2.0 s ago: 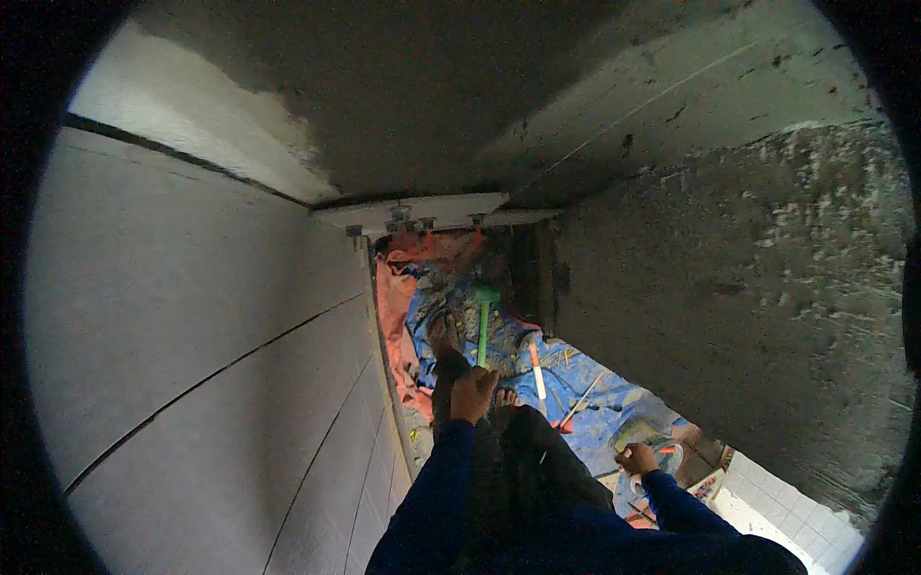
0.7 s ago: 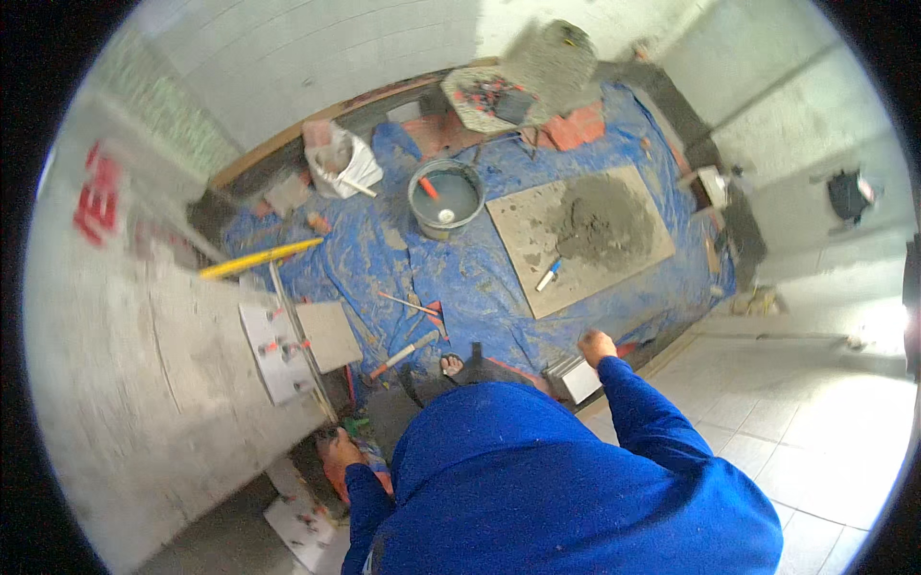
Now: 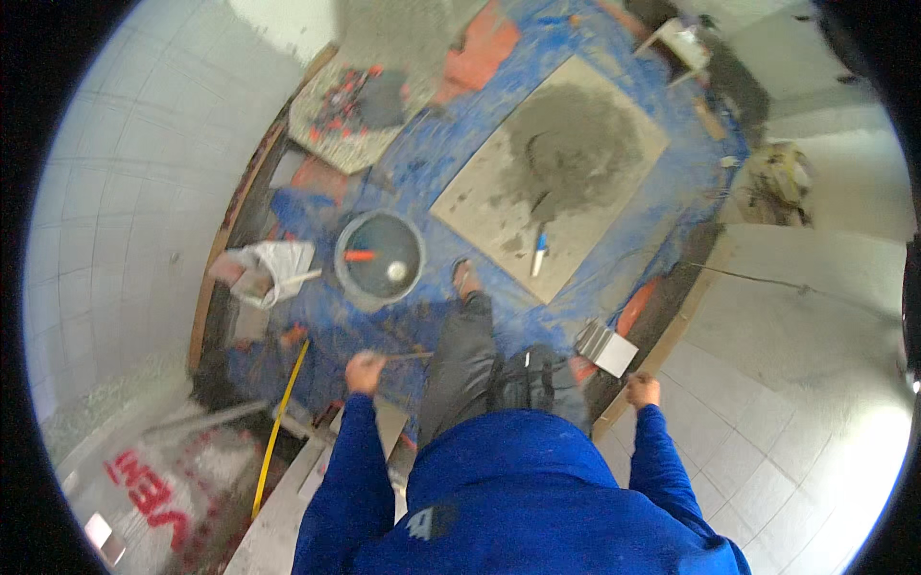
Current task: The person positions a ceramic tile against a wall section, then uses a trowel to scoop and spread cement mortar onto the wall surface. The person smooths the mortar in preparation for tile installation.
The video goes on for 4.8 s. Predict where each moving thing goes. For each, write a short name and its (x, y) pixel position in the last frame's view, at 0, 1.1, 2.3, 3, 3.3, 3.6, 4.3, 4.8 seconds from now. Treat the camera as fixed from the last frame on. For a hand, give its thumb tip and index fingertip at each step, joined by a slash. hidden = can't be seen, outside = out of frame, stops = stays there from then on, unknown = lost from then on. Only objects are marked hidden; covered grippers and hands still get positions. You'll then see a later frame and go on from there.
orange-handled trowel: (367, 256) (367, 256) (372, 279) (388, 267) (491, 201) (554, 168) (542, 184) (541, 175)
blue-and-white-handled trowel: (543, 233) (543, 233) (545, 230) (538, 215) (554, 201) (564, 195) (583, 166) (590, 165)
left hand: (382, 361)/(373, 361) (382, 266)/(379, 264) (360, 301)/(355, 296) (384, 282)/(386, 287) (482, 234)/(477, 235) (543, 197)/(540, 200) (526, 208)/(522, 195) (516, 197)/(520, 182)
right hand: (630, 376)/(631, 377) (537, 273)/(540, 275) (541, 252)/(553, 256) (529, 241)/(531, 243) (545, 230)/(549, 226) (564, 226)/(568, 209) (578, 184)/(574, 191) (590, 181)/(582, 190)

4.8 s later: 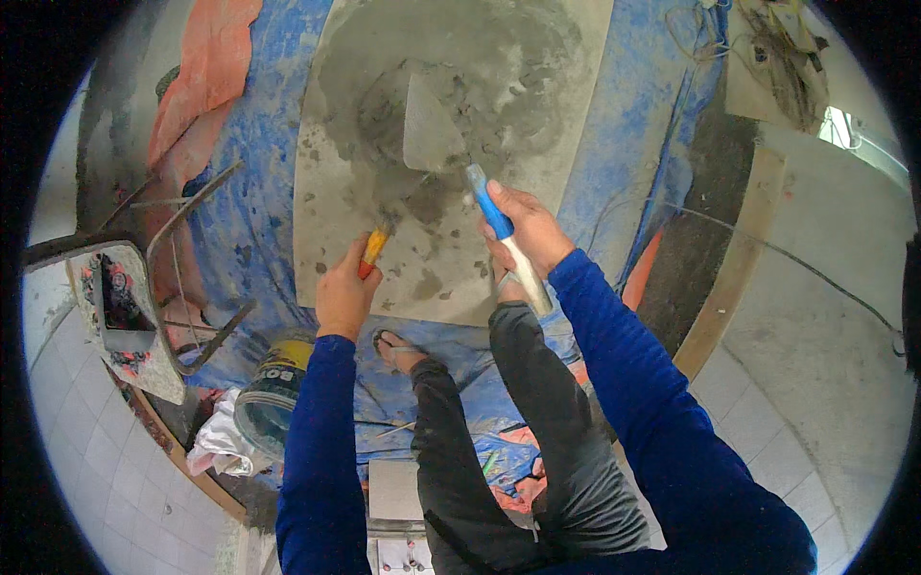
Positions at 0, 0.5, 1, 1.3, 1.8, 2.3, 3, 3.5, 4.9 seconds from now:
orange-handled trowel: (386, 224) (362, 229) (424, 337) (404, 331) (403, 342) (406, 325) (411, 198) (370, 217) (385, 226)
blue-and-white-handled trowel: (472, 170) (488, 242) (318, 335) (262, 467) (272, 432) (340, 356) (561, 205) (567, 195) (570, 187)
left hand: (375, 273)/(366, 236) (355, 275)/(344, 239) (450, 366)/(438, 350) (461, 361)/(458, 344) (438, 364)/(441, 351) (417, 343)/(424, 341) (407, 221)/(415, 222) (390, 250)/(371, 244) (405, 259)/(390, 259)
right hand: (494, 185)/(485, 210) (522, 275)/(526, 240) (393, 339)/(401, 311) (322, 443)/(297, 429) (320, 427)/(303, 412) (408, 386)/(404, 354) (502, 284)/(509, 291) (514, 272)/(513, 280) (518, 259)/(515, 271)

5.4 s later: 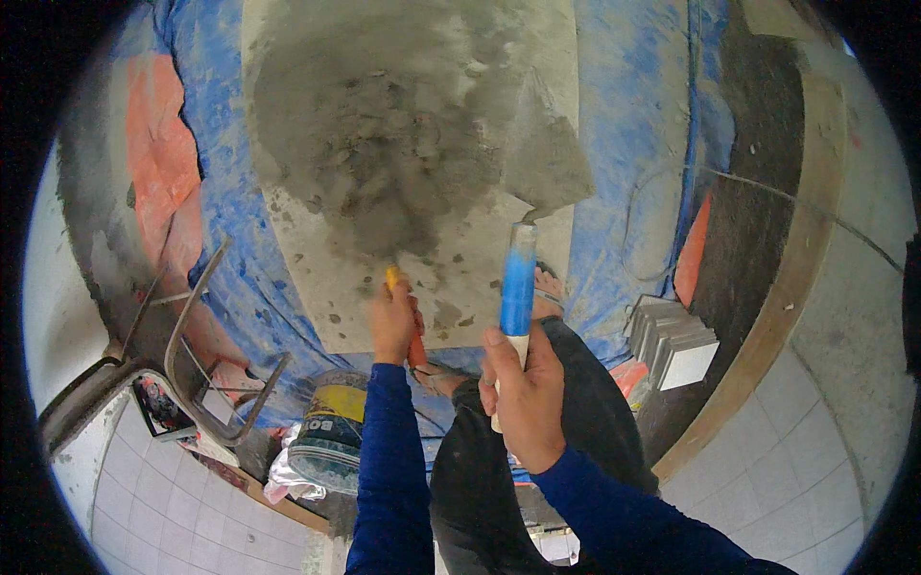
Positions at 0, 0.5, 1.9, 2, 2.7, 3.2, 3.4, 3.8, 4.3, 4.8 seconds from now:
orange-handled trowel: (390, 264) (469, 266) (349, 290) (318, 350) hidden hidden hidden hidden hidden outside
blue-and-white-handled trowel: (524, 229) (535, 226) (495, 293) (439, 375) hidden hidden hidden hidden hidden outside
left hand: (408, 277)/(412, 291) (474, 280)/(483, 294) (366, 309)/(374, 320) (346, 390)/(344, 391) unknown
right hand: (489, 331)/(492, 341) (501, 323)/(499, 337) (500, 360)/(519, 319) (506, 409)/(507, 367) unknown

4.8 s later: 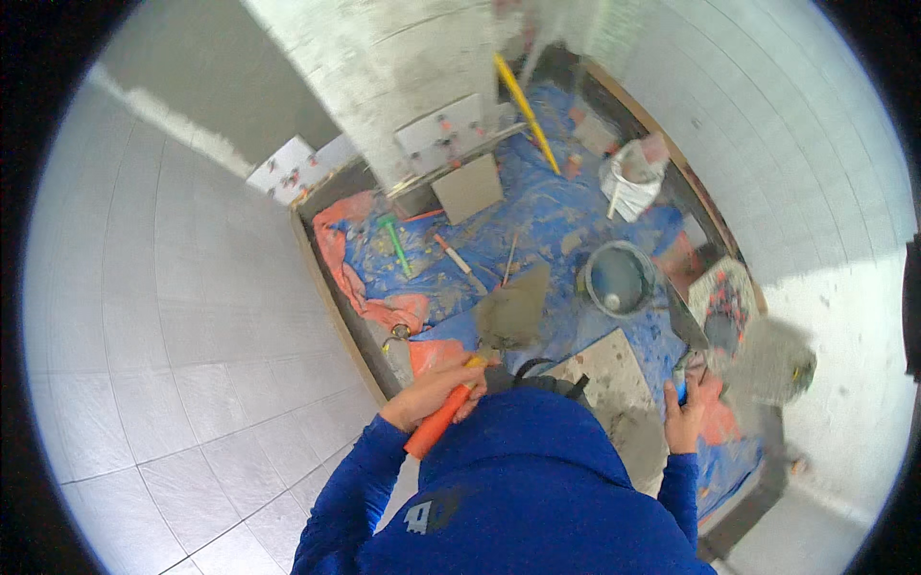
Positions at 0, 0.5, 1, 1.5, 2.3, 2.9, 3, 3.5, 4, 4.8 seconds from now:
orange-handled trowel: (484, 356) (303, 325) (248, 220) (222, 189) (245, 197) (278, 222) (276, 223) (277, 225) (272, 223) (272, 218)
blue-and-white-handled trowel: (682, 371) (455, 234) (308, 155) (272, 146) (276, 126) (288, 166) (289, 171) (279, 162) stops
left hand: (481, 371)/(498, 364) (297, 333)/(317, 327) (243, 222)/(260, 225) (217, 192)/(233, 191) (245, 201)/(254, 200) (274, 229)/(284, 229) (272, 229)/(283, 229) (274, 227)/(286, 227) (270, 225)/(279, 224) (270, 220)/(279, 219)
right hand: (671, 383)/(685, 370) (462, 252)/(465, 233) (317, 158)/(318, 149) (280, 148)/(277, 138) (282, 130)/(274, 118) (294, 172)/(286, 163) (294, 175)/(290, 167) (285, 166)/(288, 158) stops

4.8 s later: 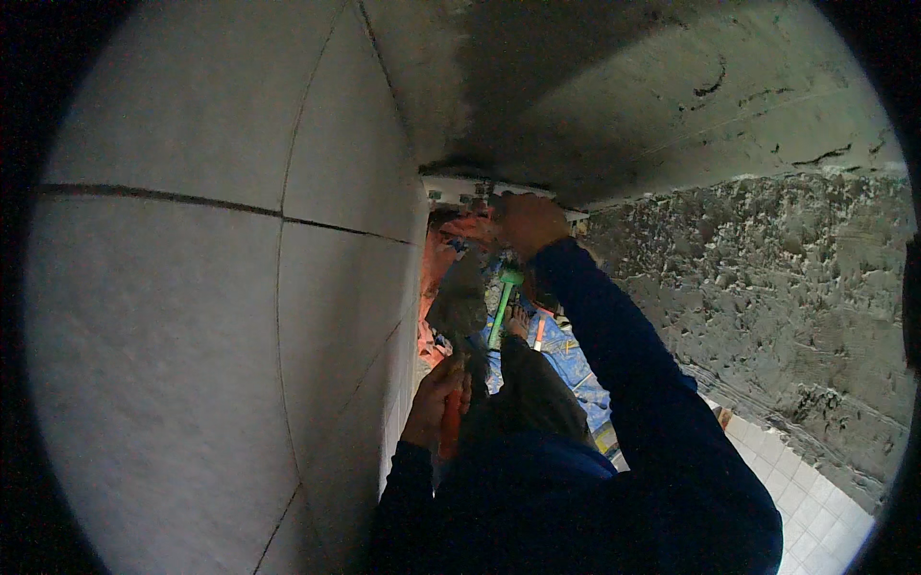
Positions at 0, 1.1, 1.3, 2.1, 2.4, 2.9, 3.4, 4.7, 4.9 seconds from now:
orange-handled trowel: (458, 351) (457, 345) (457, 341) (459, 323) (464, 332) (456, 341) stops
blue-and-white-handled trowel: (492, 200) (513, 206) (557, 304) (547, 304) (540, 251) (532, 205) (547, 208) (518, 199) (526, 202)
left hand: (460, 370)/(468, 362) (460, 361)/(469, 357) (459, 354)/(468, 356) (463, 349)/(470, 337) (465, 353)/(472, 342) (457, 362)/(463, 355) (460, 360)/(467, 355) stops
right hand: (505, 224)/(514, 213) (517, 236)/(526, 216) (566, 320)/(569, 292) (554, 327)/(557, 299) (544, 275)/(550, 248) (532, 217)/(545, 217) (551, 229)/(560, 221) (528, 220)/(536, 216) (528, 223)/(531, 217)

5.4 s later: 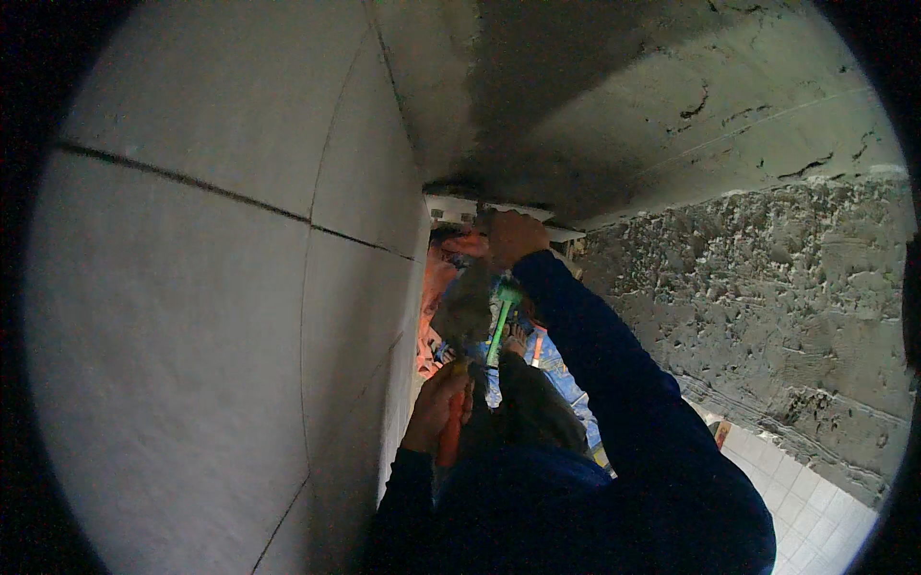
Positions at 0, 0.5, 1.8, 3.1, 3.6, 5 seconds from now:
blue-and-white-handled trowel: (482, 214) (567, 251) (550, 246) (531, 228) (540, 279) (512, 226)
right hand: (488, 243)/(500, 228) (564, 267)/(572, 249) (548, 270)/(554, 253) (537, 250)/(545, 239) (536, 285)/(538, 273) (510, 254)/(520, 239)

